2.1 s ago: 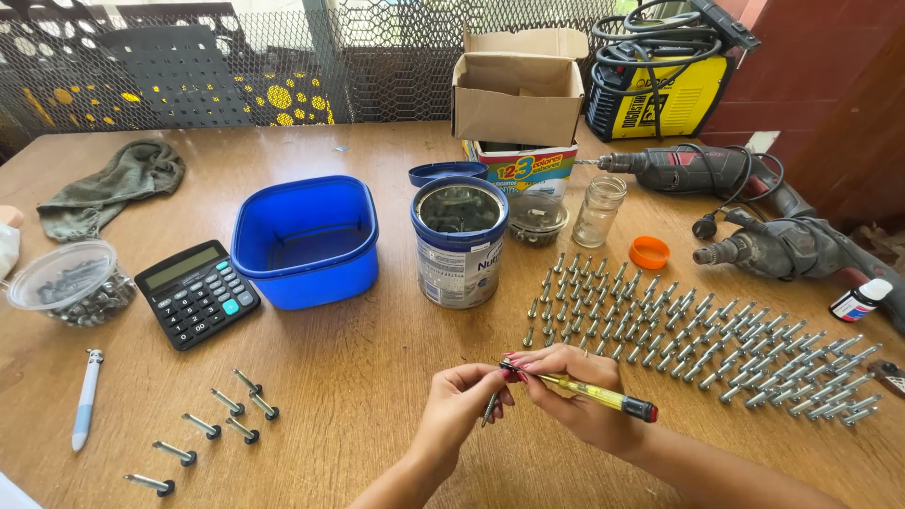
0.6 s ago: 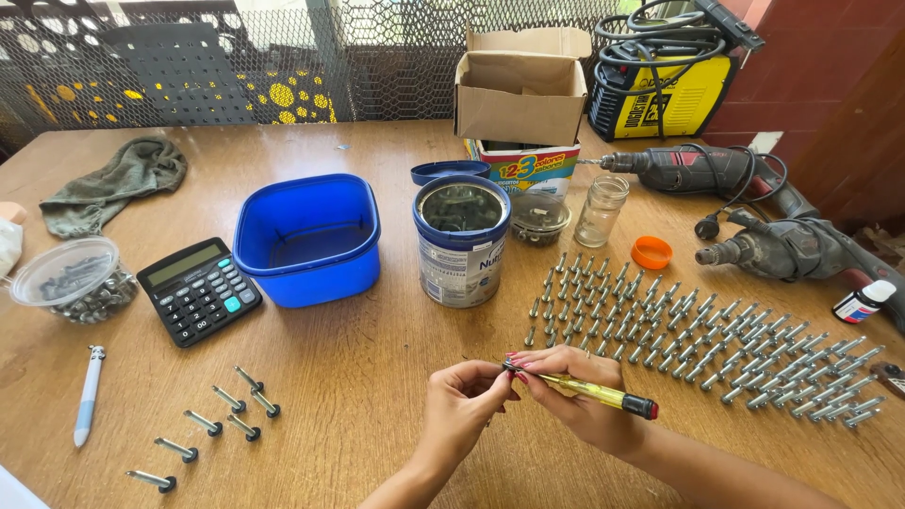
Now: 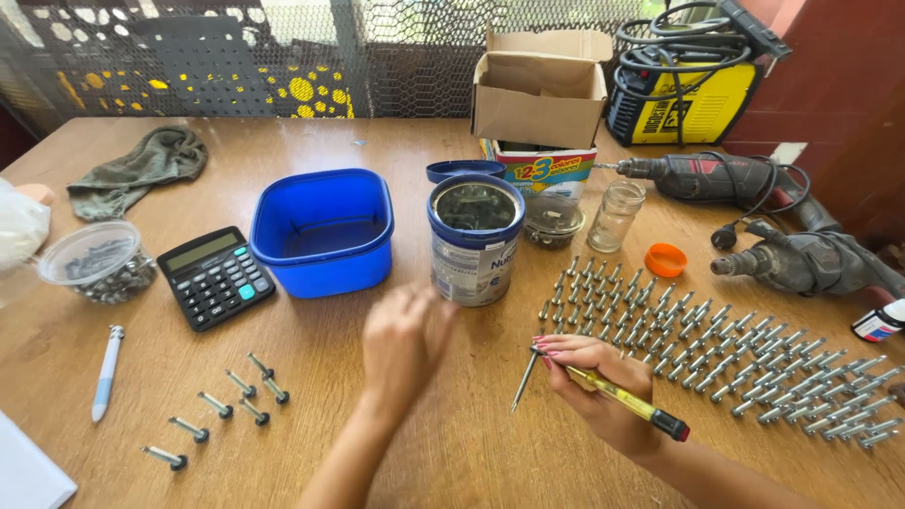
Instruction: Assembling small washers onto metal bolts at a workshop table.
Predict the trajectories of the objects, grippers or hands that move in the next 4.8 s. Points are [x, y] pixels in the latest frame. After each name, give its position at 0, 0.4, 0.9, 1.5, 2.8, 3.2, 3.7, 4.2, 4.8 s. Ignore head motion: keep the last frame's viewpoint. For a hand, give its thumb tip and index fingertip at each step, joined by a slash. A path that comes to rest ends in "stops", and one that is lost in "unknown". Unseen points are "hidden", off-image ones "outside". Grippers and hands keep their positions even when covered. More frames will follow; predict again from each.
yellow screwdriver: [622, 399] [619, 402] [622, 403] [627, 409] [613, 407] [608, 409] [611, 413] stops
metal bolt with washer: [526, 379] [524, 381] [525, 376] [526, 378] [503, 398] [504, 396] [505, 398] [513, 402] [509, 404]
left hand: [453, 305]/[439, 294] [360, 275]/[363, 256] [367, 306]/[373, 287] [355, 273]/[367, 230] [510, 376]/[524, 382] [511, 375]/[525, 383] [512, 377]/[523, 382] [513, 377]/[532, 387] [519, 382]/[529, 391]
right hand: [545, 369]/[552, 362] [540, 373]/[545, 366] [541, 370]/[548, 364] [544, 371]/[551, 366] [534, 388]/[538, 382] [533, 387]/[536, 382] [533, 390]/[540, 388] stops

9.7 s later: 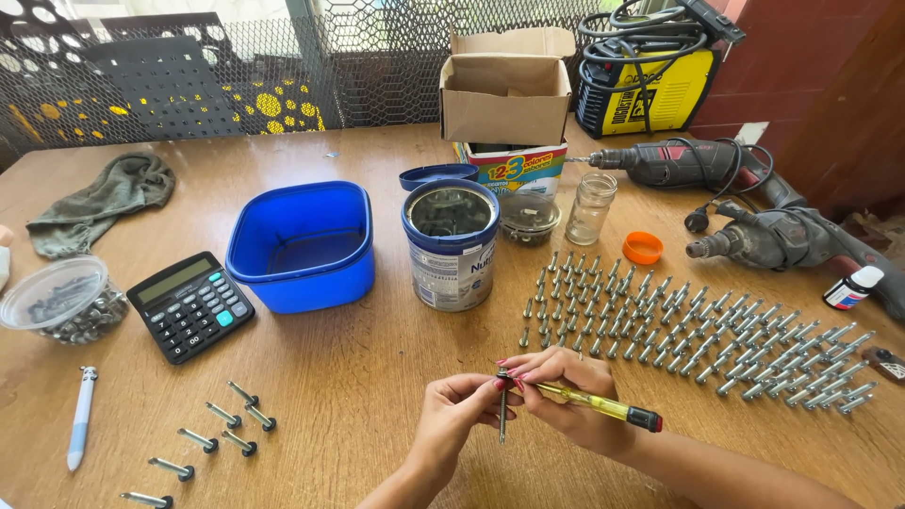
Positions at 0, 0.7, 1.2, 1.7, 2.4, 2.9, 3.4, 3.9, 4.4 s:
yellow screwdriver: [601, 404] [599, 406] [593, 400] [607, 460] [611, 405] [597, 395] [589, 367] stops
left hand: [502, 382]/[515, 386] [504, 385]/[518, 393] [508, 384]/[514, 382] [513, 401]/[516, 391] [507, 391]/[518, 390] [502, 383]/[514, 386] [498, 376]/[512, 380] [507, 381]/[515, 388] [506, 383]/[514, 387]
right hand: [522, 391]/[529, 388] [519, 393]/[527, 388] [518, 388]/[521, 384] [521, 421]/[528, 414] [527, 398]/[533, 390] [520, 390]/[523, 384] [521, 380]/[517, 370] stops

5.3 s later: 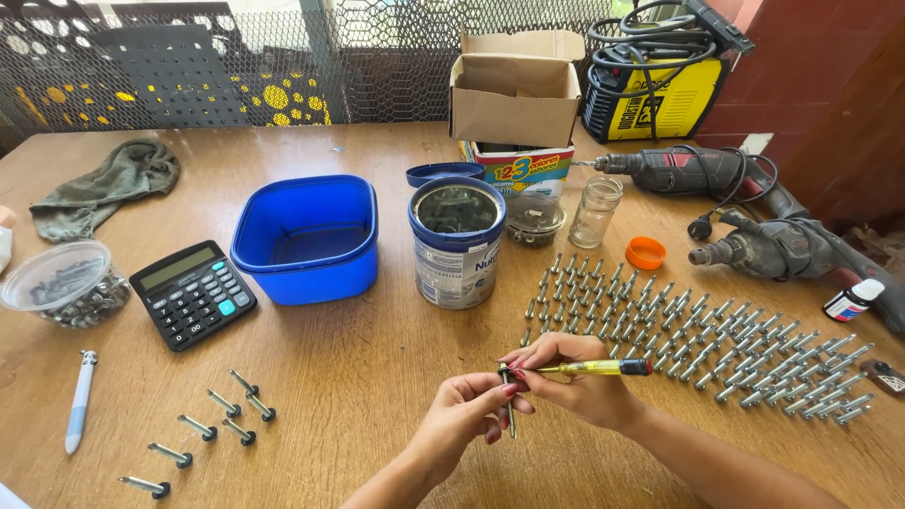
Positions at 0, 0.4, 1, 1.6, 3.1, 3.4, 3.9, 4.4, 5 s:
yellow screwdriver: [594, 368] [586, 372] [583, 374] [581, 373] [557, 388] [557, 388] [500, 224] [341, 382] [320, 400]
metal bolt with washer: [509, 402] [502, 400] [503, 403] [506, 397] [491, 360] [490, 355] [466, 208] hidden hidden
left hand: [516, 388]/[527, 393] [514, 388]/[514, 393] [517, 394]/[513, 399] [519, 396]/[511, 395] [496, 366]/[501, 353] [509, 375]/[499, 342] [518, 385]/[516, 384] [539, 418]/[533, 414] [540, 413]/[532, 411]
right hand: [521, 378]/[524, 374] [518, 380]/[522, 377] [515, 383]/[520, 381] [514, 380]/[520, 376] [504, 382]/[487, 371] [508, 375]/[499, 359] [478, 211]/[478, 205] [298, 373]/[291, 348] [281, 395]/[281, 388]

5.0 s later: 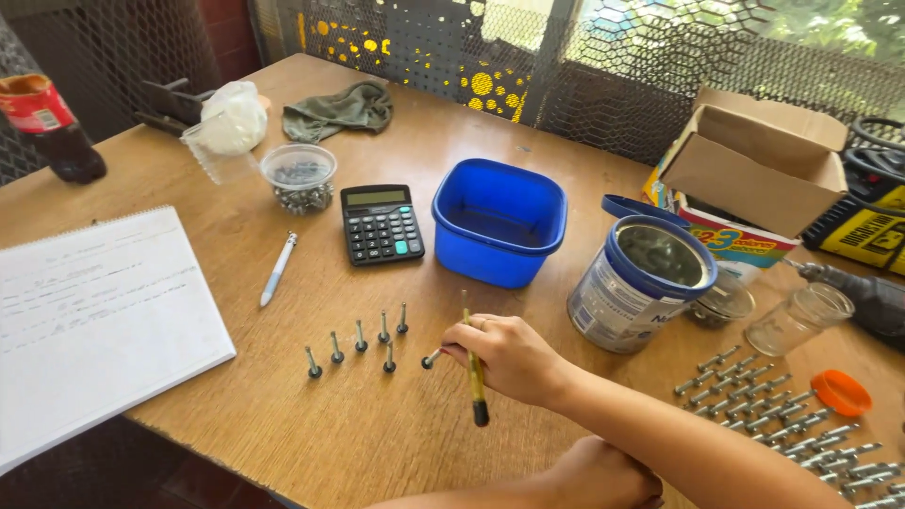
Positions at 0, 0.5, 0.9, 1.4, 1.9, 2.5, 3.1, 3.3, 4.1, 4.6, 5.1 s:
yellow screwdriver: [475, 373] [713, 467] outside outside [796, 507] [782, 495] [775, 497] [776, 498] [767, 501] outside outside
metal bolt with washer: [436, 355] [652, 388] [642, 408] [636, 438] [626, 452] [633, 454] stops
left hand: [657, 500]/[642, 492] [639, 408]/[658, 400] [636, 392]/[658, 392] [647, 421]/[661, 435] [646, 431]/[657, 456] [646, 428]/[660, 457] [648, 433]/[661, 459] [646, 433]/[660, 458] [650, 435]/[660, 456] [652, 438]/[663, 462] [654, 443]/[660, 464]
right hand: [445, 351]/[446, 345] [681, 413]/[690, 403] [661, 469]/[668, 456] [709, 459]/[716, 431] [703, 449]/[700, 438] [691, 452]/[687, 442] [689, 453]/[682, 443] [690, 453]/[687, 446] [684, 454]/[682, 446] [678, 457]/[686, 455] [675, 459]/[681, 459]

